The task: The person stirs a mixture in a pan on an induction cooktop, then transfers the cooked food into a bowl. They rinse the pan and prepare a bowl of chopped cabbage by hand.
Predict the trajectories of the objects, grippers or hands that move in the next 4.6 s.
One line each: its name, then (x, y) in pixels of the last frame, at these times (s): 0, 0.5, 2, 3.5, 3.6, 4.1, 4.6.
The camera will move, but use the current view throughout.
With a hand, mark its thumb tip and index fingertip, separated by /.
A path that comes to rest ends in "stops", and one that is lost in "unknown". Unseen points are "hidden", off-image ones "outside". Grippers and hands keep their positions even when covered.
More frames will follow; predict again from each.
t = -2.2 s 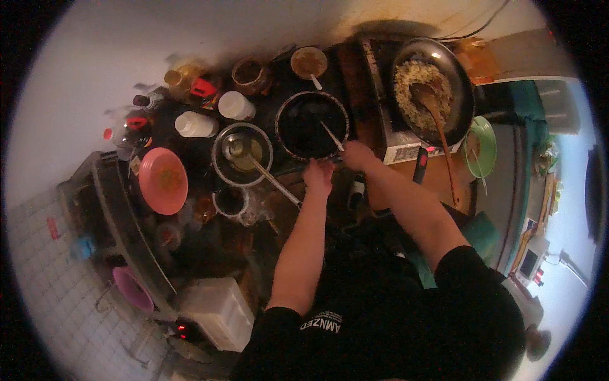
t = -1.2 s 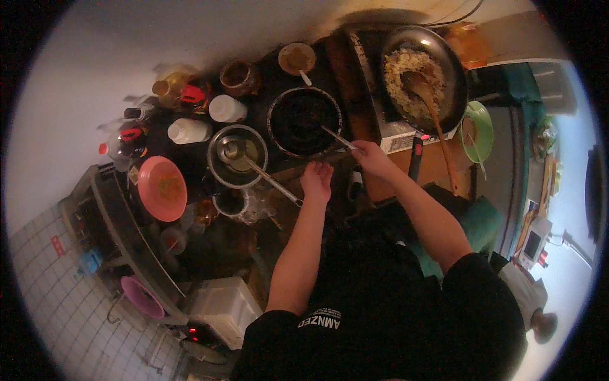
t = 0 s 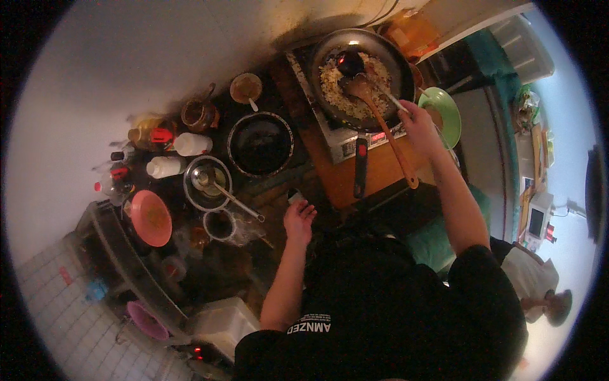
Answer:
dark frying pan with black and red handle: (362, 81) (362, 81) (362, 78) (367, 83) (373, 101) (374, 104) (370, 95)
wooden spatula: (381, 122) (381, 122) (379, 102) (391, 93) (400, 101) (399, 99) (395, 94)
small metal sauce ladle: (375, 84) (378, 86) (276, 168) stops
left hand: (295, 203)/(299, 202) (294, 201)/(300, 199) (361, 157)/(365, 160) (372, 167)/(370, 171) (374, 166)/(373, 177) (376, 161)/(377, 171) (382, 151)/(382, 158)
right hand: (400, 110)/(399, 101) (400, 116)/(397, 111) (410, 131)/(399, 116) (422, 108)/(410, 102) (423, 108)/(414, 103) (425, 114)/(417, 106) (422, 114)/(412, 106)

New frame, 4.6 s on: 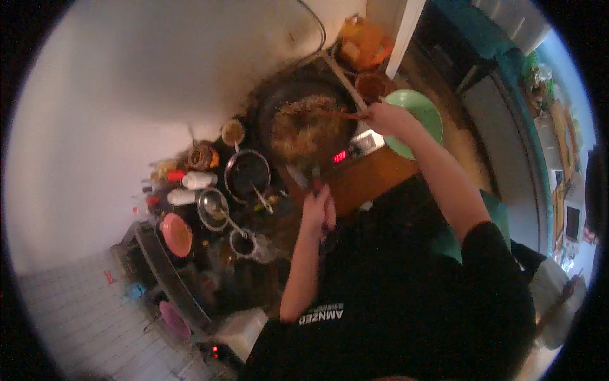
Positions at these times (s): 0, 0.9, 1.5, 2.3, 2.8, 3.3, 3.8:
dark frying pan with black and red handle: (304, 124) (312, 128) (307, 108) (301, 111) (310, 128) (297, 102) (302, 116)
wooden spatula: (337, 114) (348, 117) (335, 120) (348, 118) (352, 120) (347, 114) (347, 106)
left hand: (325, 173)/(327, 180) (327, 185)/(330, 192) (323, 185)/(326, 191) (327, 185)/(330, 191) (325, 191)/(328, 202) (323, 169)/(326, 182) (330, 182)/(333, 192)
right hand: (368, 127)/(361, 121) (372, 125)/(363, 120) (366, 127)/(360, 122) (403, 154)/(392, 143) (403, 163)/(393, 151) (399, 159)/(389, 147) (401, 149)/(394, 135)

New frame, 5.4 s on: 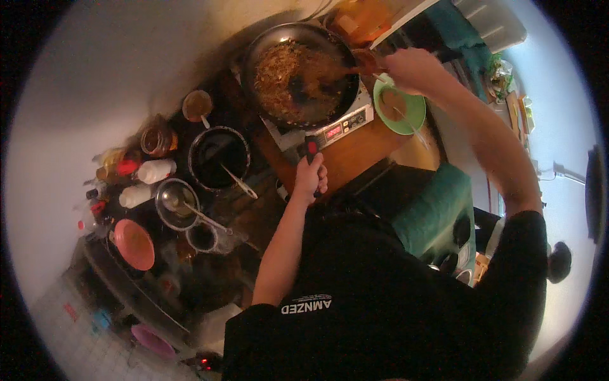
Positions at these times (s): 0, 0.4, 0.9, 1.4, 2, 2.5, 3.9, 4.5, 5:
wooden spatula: (350, 70) (343, 56) (317, 46) (333, 82) (348, 76) (329, 88) (352, 54) (333, 81) (327, 70)
right hand: (396, 73)/(390, 68) (375, 58)/(384, 70) (344, 45)/(342, 45) (368, 81)/(358, 77) (372, 85)/(362, 79) (364, 96)/(357, 89) (393, 56)/(399, 62) (367, 76)/(359, 73) (359, 80)/(350, 72)

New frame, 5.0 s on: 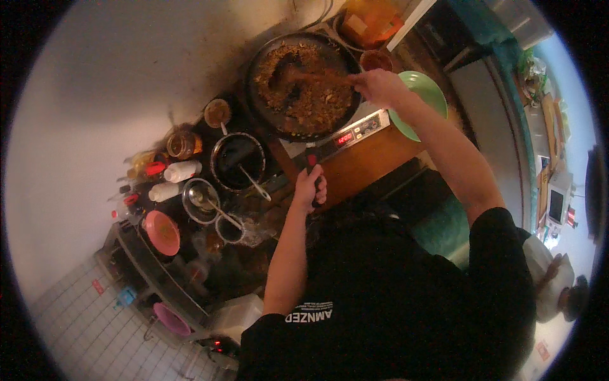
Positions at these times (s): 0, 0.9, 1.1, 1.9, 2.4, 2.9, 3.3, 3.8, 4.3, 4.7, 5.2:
dark frying pan with black and red handle: (304, 88) (303, 86) (303, 85) (303, 86) (303, 87) (304, 85) (310, 84) (309, 86) (306, 81) (426, 51) (511, 159)
wooden spatula: (325, 79) (355, 102) (342, 84) (330, 50) (338, 78) (331, 83) (323, 140) stops
left hand: (318, 165)/(319, 173) (321, 163)/(322, 171) (322, 163)/(323, 170) (325, 163)/(324, 171) (319, 165)/(321, 171) (305, 164)/(307, 171) (291, 162)/(299, 165) (271, 159)/(285, 161) (286, 162)/(277, 172) (376, 142)/(367, 141) (470, 183)/(468, 180)
right hand: (363, 85)/(354, 78) (402, 95)/(400, 91) (397, 73)/(397, 66) (367, 52)/(366, 54) (378, 85)/(367, 80) (357, 105)/(348, 99) (364, 146)/(376, 133) (340, 141)/(361, 127) (425, 181)/(423, 177) (471, 240)/(464, 238) (479, 233)/(472, 231)

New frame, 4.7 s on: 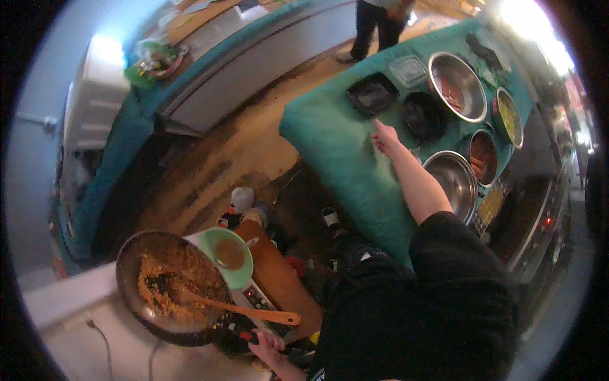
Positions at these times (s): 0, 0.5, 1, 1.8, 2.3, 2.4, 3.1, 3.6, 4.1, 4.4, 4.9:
dark frying pan with black and red handle: (174, 288) (240, 128) (319, 78) (341, 77) (344, 71) (344, 71) (344, 69) (343, 69) (349, 70) stops
wooden spatula: (236, 309) (236, 309) (331, 113) (380, 86) (368, 79) (360, 83) (378, 88) (376, 114) (375, 130) (378, 134) (380, 130)
black rectangular takeaway container: (372, 93) (368, 92) (393, 92) stops
left hand: (255, 329)/(257, 330) (277, 222)/(276, 225) (327, 160)/(319, 164) (324, 155)/(315, 156) (322, 146)/(314, 147) (321, 145)/(312, 146) (318, 142)/(310, 142) (313, 140)/(305, 142) (314, 135)/(303, 134) stops
right hand: (374, 121)/(373, 127) (363, 115)/(361, 124) (372, 153)/(370, 130) (403, 105)/(394, 103) (410, 106)/(404, 90) (403, 111)/(399, 96) (409, 124)/(408, 112) (400, 138)/(398, 130) (401, 157)/(401, 147) (407, 158)/(404, 147) (408, 155)/(407, 146)

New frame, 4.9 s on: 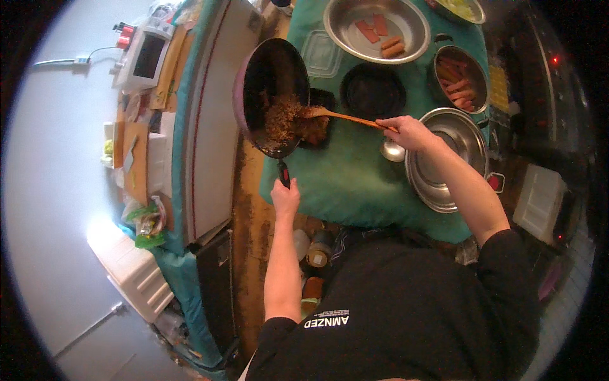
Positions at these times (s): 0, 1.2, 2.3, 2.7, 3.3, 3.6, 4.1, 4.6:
dark frying pan with black and red handle: (272, 98) (267, 99) (271, 99) (269, 98) (267, 99) (263, 97) (250, 101) (247, 107)
wooden spatula: (346, 117) (341, 106) (347, 112) (344, 112) (338, 107) (337, 112) (314, 104) (325, 106)
right hand: (385, 132)/(378, 122) (378, 124)/(369, 114) (386, 123)/(376, 112) (379, 122)/(369, 113) (374, 119)/(360, 110) (375, 121)/(364, 112) (359, 119)/(348, 108) (369, 113)/(359, 102)

